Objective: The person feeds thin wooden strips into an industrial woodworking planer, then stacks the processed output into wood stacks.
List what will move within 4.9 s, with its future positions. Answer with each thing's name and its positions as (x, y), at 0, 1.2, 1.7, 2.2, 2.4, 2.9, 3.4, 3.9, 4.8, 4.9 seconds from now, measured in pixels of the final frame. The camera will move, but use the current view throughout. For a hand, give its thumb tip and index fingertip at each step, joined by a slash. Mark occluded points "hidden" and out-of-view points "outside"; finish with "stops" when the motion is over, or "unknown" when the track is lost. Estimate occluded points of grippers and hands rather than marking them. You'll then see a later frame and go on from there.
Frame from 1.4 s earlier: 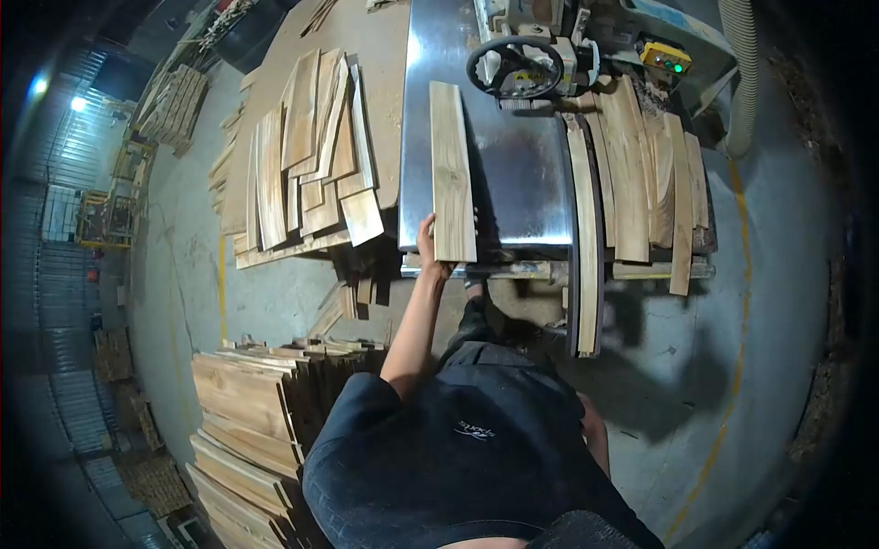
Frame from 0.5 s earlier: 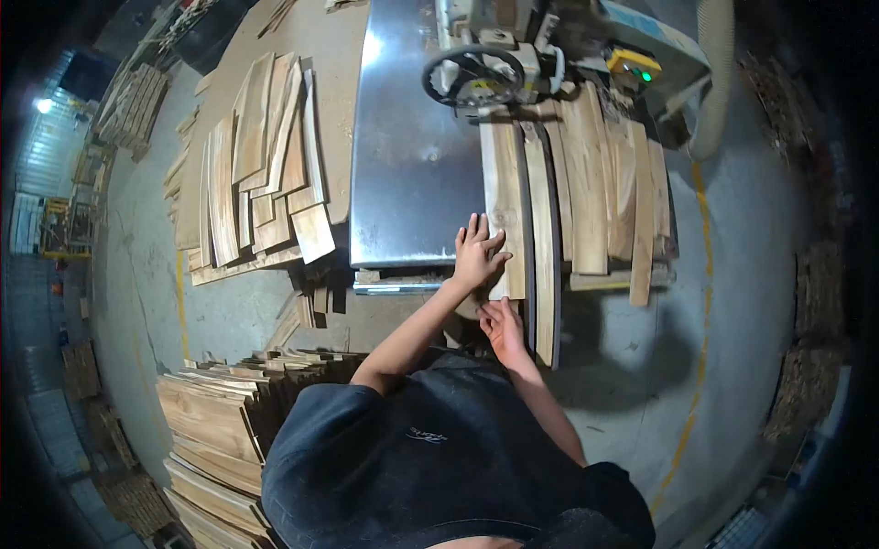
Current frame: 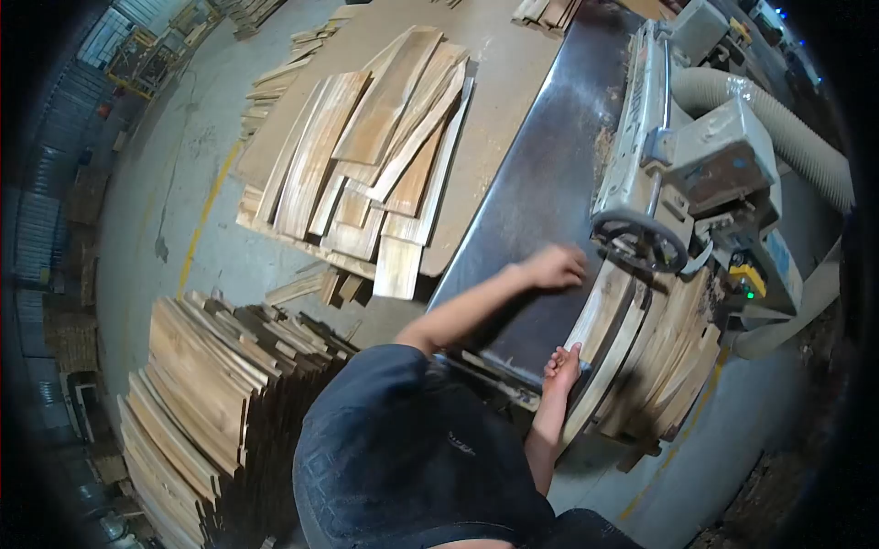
wide brown grained board: (389, 96) (494, 347) (583, 343) (591, 297) (594, 283) (606, 274) hidden hidden hidden hidden
wide board with white patches: (419, 110) (419, 110) (419, 110) (419, 110) (404, 102) (483, 269) (556, 362) (585, 313) (610, 278) (610, 278)
wide board with pale wavy edge: (423, 130) (423, 130) (423, 130) (423, 130) (423, 130) (423, 130) (423, 130) (423, 130) (472, 265) (484, 298)
left hand: (573, 277)/(579, 267) (449, 406)/(447, 368) (533, 366)/(538, 330) (474, 160)/(463, 138) (398, 143)/(359, 123) (455, 338)/(448, 299) (505, 406)/(511, 372) (547, 323)/(557, 306) (454, 340)/(437, 290) (461, 378)/(448, 328)
right hand: (582, 345)/(559, 351) (483, 420)/(478, 413) (549, 397)/(526, 401) (592, 331)/(572, 340) (603, 312)/(583, 319) (535, 343)/(510, 338) (513, 430)/(509, 423) (565, 363)/(547, 367) (529, 344)/(509, 337) (499, 378)/(490, 370)

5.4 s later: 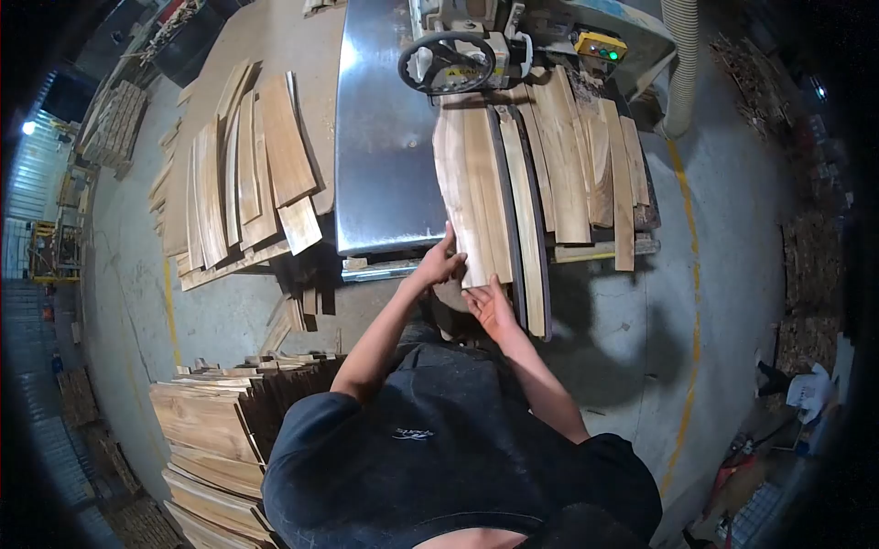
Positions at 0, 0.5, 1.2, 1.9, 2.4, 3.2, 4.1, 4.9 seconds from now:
wide board with pale wavy edge: (472, 195) (470, 159) (459, 122) hidden hidden hidden hidden hidden
reddish brown wooden board: (286, 140) (286, 140) (319, 178) (472, 209) (473, 165) (460, 125) hidden hidden
tan wooden slat: hidden hidden hidden hidden (348, 15) (335, 73) (476, 183) (459, 135)
left hand: (463, 257)/(443, 223) (360, 148)/(337, 132) (347, 217)/(318, 203) (474, 277)/(448, 233) (455, 185)/(444, 161) (348, 127)/(373, 123) (484, 211)/(467, 186) (364, 94)/(345, 85)
right hand: (491, 277)/(473, 284) (490, 210)/(477, 226) (468, 150)/(459, 159) (483, 303)/(474, 304) (488, 224)/(475, 242) (474, 147)/(459, 160) (494, 271)/(481, 289) (489, 177)/(486, 198)

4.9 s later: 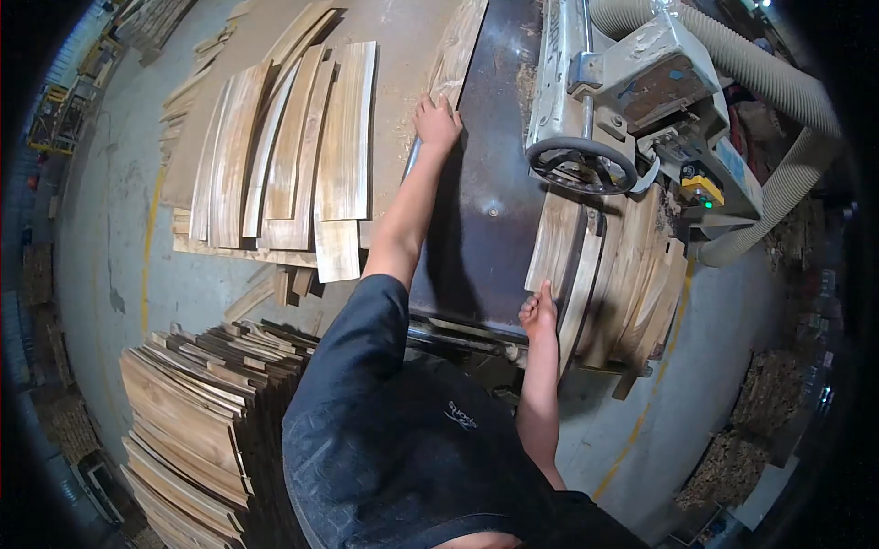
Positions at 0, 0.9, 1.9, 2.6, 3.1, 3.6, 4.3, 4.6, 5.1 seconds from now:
rough-edged wooden slat: (457, 52) (504, 302) (557, 250) (569, 226) hidden hidden hidden hidden hidden
pale wavy-edged slat: hidden hidden (459, 48) (459, 261) (534, 307) (552, 277) (559, 231) (566, 226) hidden
narrow reddish wooden strip: hidden hidden hidden hidden hidden (501, 33) (483, 72) (482, 141) (505, 182)
left hand: (460, 119)/(443, 96) (490, 347)/(475, 301) (454, 116)/(445, 100) (449, 294)/(428, 275) (533, 316)/(511, 284) (539, 261)/(532, 229) (455, 155)/(459, 135) (457, 260)/(455, 227) (522, 280)/(517, 238)
right hand: (550, 279)/(538, 298) (487, 377)/(485, 374) (541, 294)/(523, 306) (482, 319)/(484, 319) (495, 381)/(480, 381) (538, 328)/(519, 341) (558, 258)/(541, 267) (515, 247)/(522, 238) (491, 337)/(493, 330)

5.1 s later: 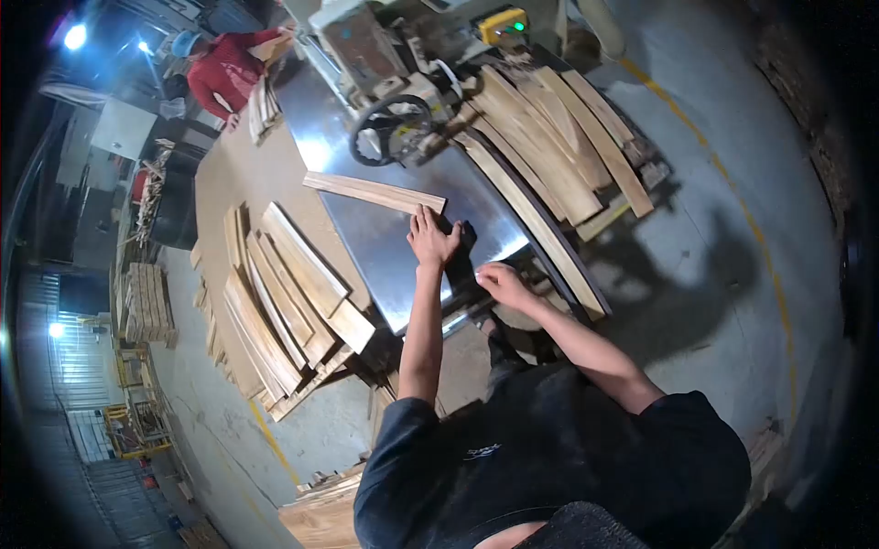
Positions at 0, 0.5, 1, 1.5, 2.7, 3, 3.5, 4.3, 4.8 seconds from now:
narrow reddish wooden strip: (375, 192) (484, 224) (472, 189) (452, 170) hidden hidden hidden hidden hidden
white-edged wooden board: (304, 258) (304, 258) (304, 258) (298, 260) (477, 241) (464, 224) (438, 193) (402, 175) hidden
pale board with dark knot: (352, 325) (352, 325) (352, 325) (352, 325) (352, 325) (352, 325) (352, 325) (320, 283) (448, 277)
left hand: (460, 226)/(427, 208) (512, 255)/(489, 237) (469, 186)/(455, 171) (335, 272)/(311, 275) (493, 292)/(470, 273) (476, 270)/(457, 251) (439, 213)/(429, 201) (364, 317)/(341, 315) (493, 344)/(462, 318)
right hand: (479, 281)/(478, 275) (535, 302)/(530, 316) (490, 228)/(485, 246) (464, 187)/(460, 204) (533, 302)/(534, 279) (519, 282)/(520, 261) (478, 220)/(484, 204) (431, 260)/(427, 258) (518, 330)/(513, 310)

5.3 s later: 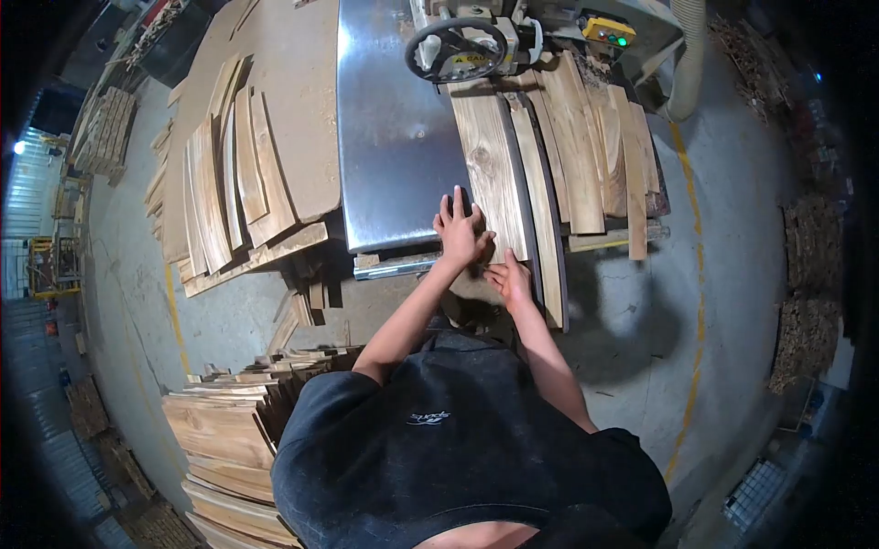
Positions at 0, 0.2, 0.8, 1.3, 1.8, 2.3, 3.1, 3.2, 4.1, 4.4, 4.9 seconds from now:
pale board with dark knot: (492, 178) (484, 158) (483, 125) (469, 100) hidden hidden hidden hidden hidden hidden hidden
narrow tan grained strip: (249, 155) (249, 155) (245, 157) (389, 179) (503, 183) (492, 153) (465, 109) (465, 109) hidden hidden hidden
wide tan knotted board: (269, 169) (269, 169) (269, 169) (269, 169) (269, 169) (269, 169) (304, 164) (336, 164) (481, 188) (475, 148) (473, 124)
pale wooden slat: hidden hidden hidden hidden hidden hidden hidden hidden (360, 15) (360, 15) (309, 32)
left hand: (491, 237)/(477, 208) (486, 209)/(472, 184) (270, 177)/(246, 180) (420, 252)/(387, 221) (500, 240)/(485, 202) (393, 151)/(380, 141) (292, 218)/(324, 199) (341, 232)/(336, 213) (472, 294)/(452, 235) (466, 226)/(449, 168) (379, 113)/(374, 104)
right hand: (510, 248)/(495, 259) (501, 220)/(488, 239) (496, 145)/(487, 158) (427, 247)/(429, 251) (513, 266)/(498, 279) (509, 202)/(498, 214) (442, 159)/(433, 167) (422, 187)/(414, 188) (511, 277)/(499, 284) (504, 207)/(487, 223) (499, 148)/(484, 160)

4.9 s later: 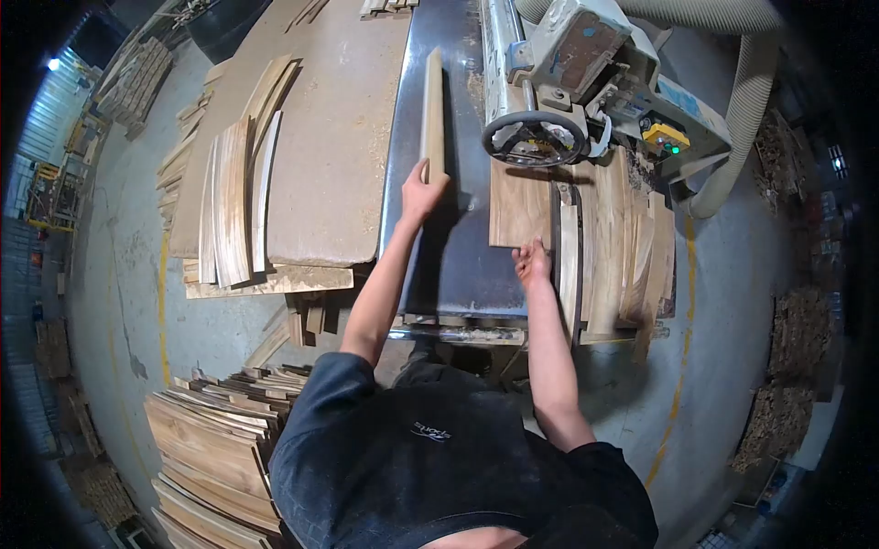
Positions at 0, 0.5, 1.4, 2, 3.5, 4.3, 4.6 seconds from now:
wide tan knotted board: (521, 206) (526, 189) hidden hidden hidden hidden hidden
pale wooden slat: (434, 117) (509, 321) (527, 248) (518, 197) hidden hidden hidden
narrow whitish wooden strip: hidden hidden (402, 61) (400, 63) (499, 299) (576, 247) (548, 247)
long narrow yellowish strip: (570, 272) (570, 272) (570, 272) (570, 272) (489, 282) (591, 295) (610, 303)
left hand: (438, 179)/(432, 163) (450, 305)/(437, 281) (498, 219)/(498, 199) (403, 121)/(393, 118) (484, 360)/(477, 329) (544, 280)/(545, 257) (531, 217)/(532, 197)
right hand: (540, 236)/(523, 245) (476, 347)/(474, 345) (531, 303)/(519, 319) (538, 244)/(525, 258) (490, 297)/(489, 293) (571, 371)/(575, 364) (563, 353)/(568, 344)

